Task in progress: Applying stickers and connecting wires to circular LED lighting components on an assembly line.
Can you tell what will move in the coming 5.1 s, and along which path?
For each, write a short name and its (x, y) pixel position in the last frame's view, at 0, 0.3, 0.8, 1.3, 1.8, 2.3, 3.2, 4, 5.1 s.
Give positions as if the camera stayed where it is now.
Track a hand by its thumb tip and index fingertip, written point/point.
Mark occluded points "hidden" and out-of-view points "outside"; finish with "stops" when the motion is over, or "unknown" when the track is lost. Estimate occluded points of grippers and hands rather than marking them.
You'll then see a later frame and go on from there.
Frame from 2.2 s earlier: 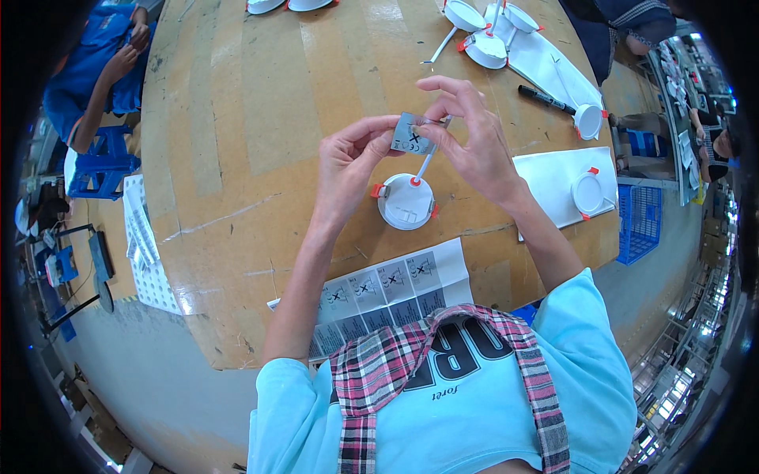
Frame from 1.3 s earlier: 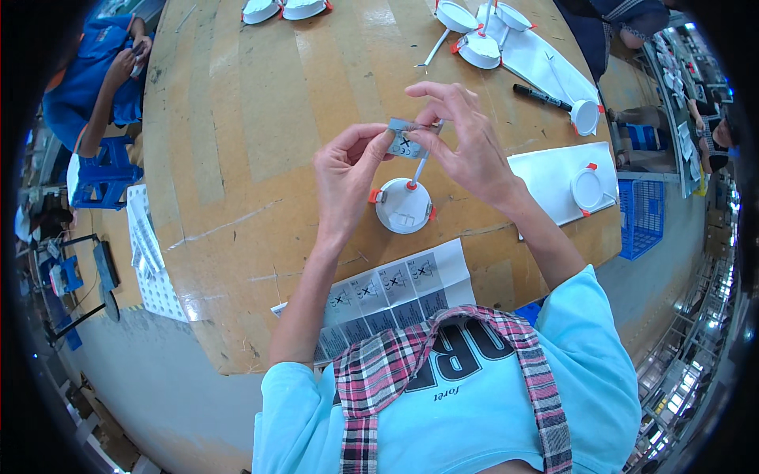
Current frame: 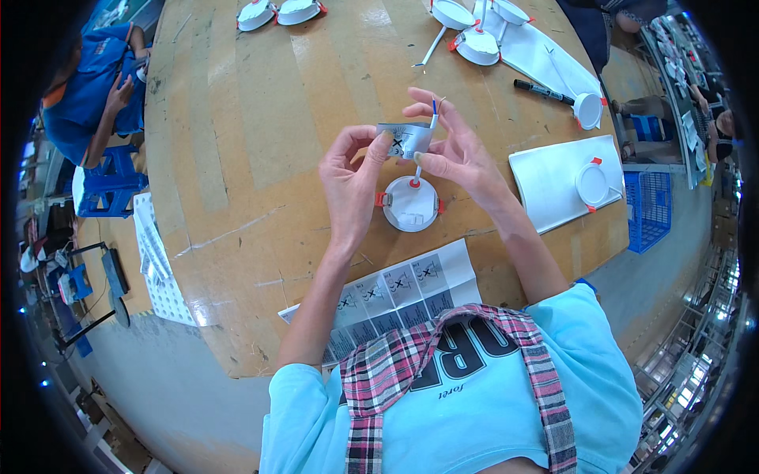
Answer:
white round LED downlight with cable: (410, 204) (409, 205) (417, 204) (422, 208) (425, 207) (422, 212) (419, 220) (425, 189) hidden
silver printed label sticker: (404, 140) (399, 141) (407, 142) (409, 152) (404, 153) (410, 156) (409, 156) (436, 128) hidden
left hand: (384, 135)/(385, 136) (381, 135)/(383, 138) (384, 139)/(387, 143) (383, 137)/(389, 130) (400, 148)/(401, 146) (398, 149)/(401, 148) (396, 145)/(401, 151) (415, 168)/(400, 137) (467, 59)/(458, 37)
right hand: (419, 156)/(416, 97) (418, 159)/(405, 121) (427, 144)/(423, 119) (426, 143)/(420, 117) (426, 145)/(420, 137) (431, 144)/(421, 143) (427, 144)/(420, 149) (444, 128)/(441, 128) (461, 121)/(452, 108)

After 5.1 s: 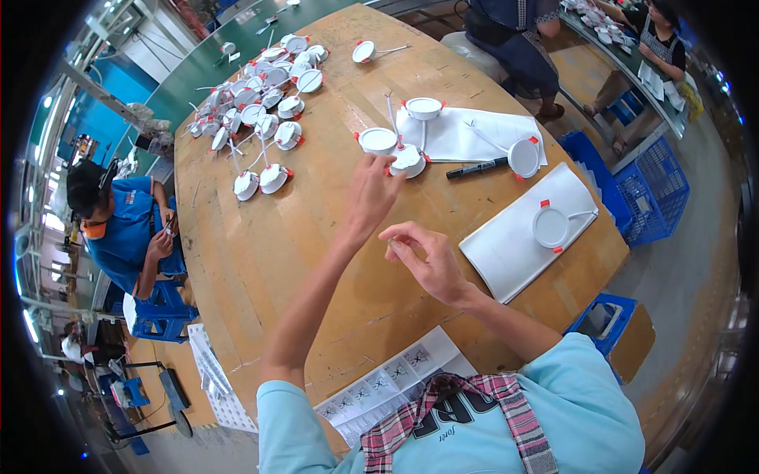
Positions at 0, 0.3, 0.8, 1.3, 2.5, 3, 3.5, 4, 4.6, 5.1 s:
white round LED downlight with cable: (408, 160) (411, 164) (414, 301) (383, 304) stops
backing sheet of silver labels: (388, 385) (388, 385) (388, 385) (388, 385) (393, 391) (391, 395) (391, 401) (395, 398) stops
left hand: (403, 176)/(391, 159) (418, 183)/(397, 147) (424, 319)/(403, 279) (391, 336)/(366, 315) (389, 343)/(395, 349) (389, 350)/(398, 353) (393, 346)/(400, 357) (398, 349)/(403, 353) stops
right hand: (395, 243)/(386, 235) (400, 243)/(390, 237) (404, 211)/(381, 218) (365, 224)/(351, 227) (432, 337)/(424, 311) (409, 352)/(409, 341) (407, 358)/(409, 347) (410, 357)/(412, 347) stops

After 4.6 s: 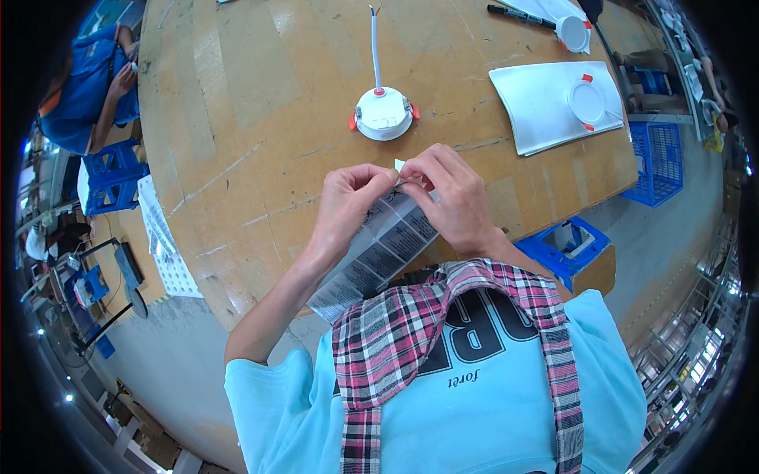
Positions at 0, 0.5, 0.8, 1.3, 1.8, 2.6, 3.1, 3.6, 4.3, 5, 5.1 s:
backing sheet of silver labels: (378, 246) (379, 247) (379, 245) (382, 247) (392, 236) (392, 228) stops
silver printed label sticker: (413, 214) (413, 214) (414, 213) (416, 214) (439, 220) (472, 152) (389, 87) (376, 41) stops
left hand: (393, 175)/(398, 185) (393, 173)/(399, 183) (393, 171)/(399, 184) (396, 173)/(401, 185) (388, 173)/(389, 180) (425, 152)/(414, 125) (377, 89)/(380, 86) (363, 47)/(363, 51) (361, 45)/(364, 49) (358, 46)/(361, 47) (355, 47)/(360, 47)
right hand: (407, 187)/(412, 174) (409, 185)/(413, 176) (409, 184)/(413, 175) (410, 186)/(415, 178) (458, 208)/(470, 196) (443, 113)/(429, 90) (420, 82)/(412, 49) (402, 46)/(399, 38) (399, 45)/(392, 41) (398, 42)/(387, 37) (397, 42)/(386, 37)

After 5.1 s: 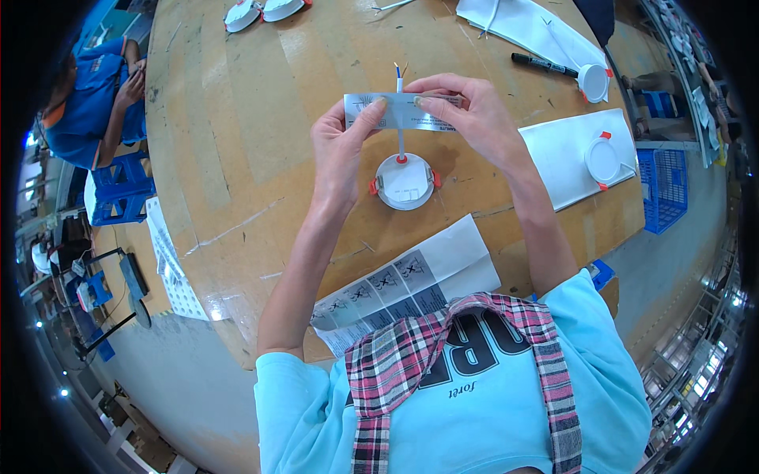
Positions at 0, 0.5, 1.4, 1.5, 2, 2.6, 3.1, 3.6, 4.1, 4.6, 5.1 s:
white round LED downlight with cable: (404, 180) (404, 180) (404, 178) (406, 181) (407, 187) (414, 175) (411, 175) (417, 179) (421, 178) (426, 181) (418, 173)
left hand: (378, 105)/(382, 102) (377, 105)/(383, 103) (380, 106)/(393, 106) (383, 106)/(395, 106) (389, 101)/(406, 107) (427, 156)/(420, 144) (419, 147)/(415, 137) (420, 150)/(416, 140) (423, 153)/(420, 143) (432, 160)/(424, 148) (386, 129)/(366, 115)
right hand: (422, 102)/(409, 92) (422, 103)/(408, 93) (418, 108)/(406, 93) (419, 105)/(408, 91) (416, 104)/(420, 102) (436, 104)/(433, 100) (444, 115)/(446, 111) (444, 110)/(438, 105) (440, 113)/(436, 108) (437, 114)/(434, 108) (437, 122)/(433, 112)

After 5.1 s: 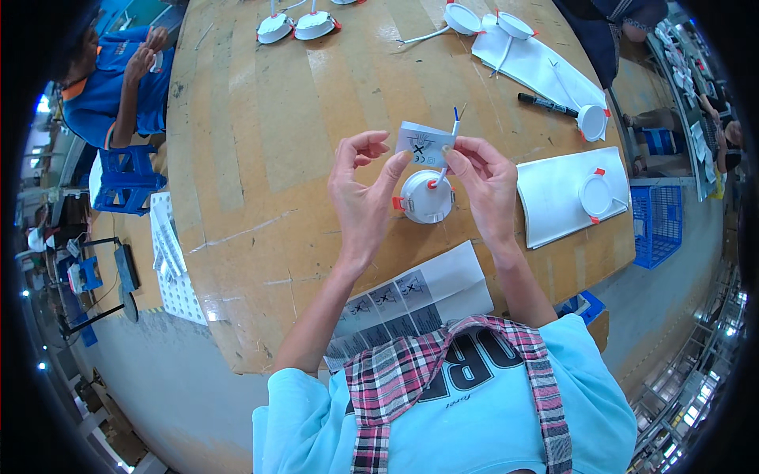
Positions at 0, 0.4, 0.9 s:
left hand: (401, 154)/(384, 139) (402, 145)/(398, 146) (404, 150)/(402, 148)

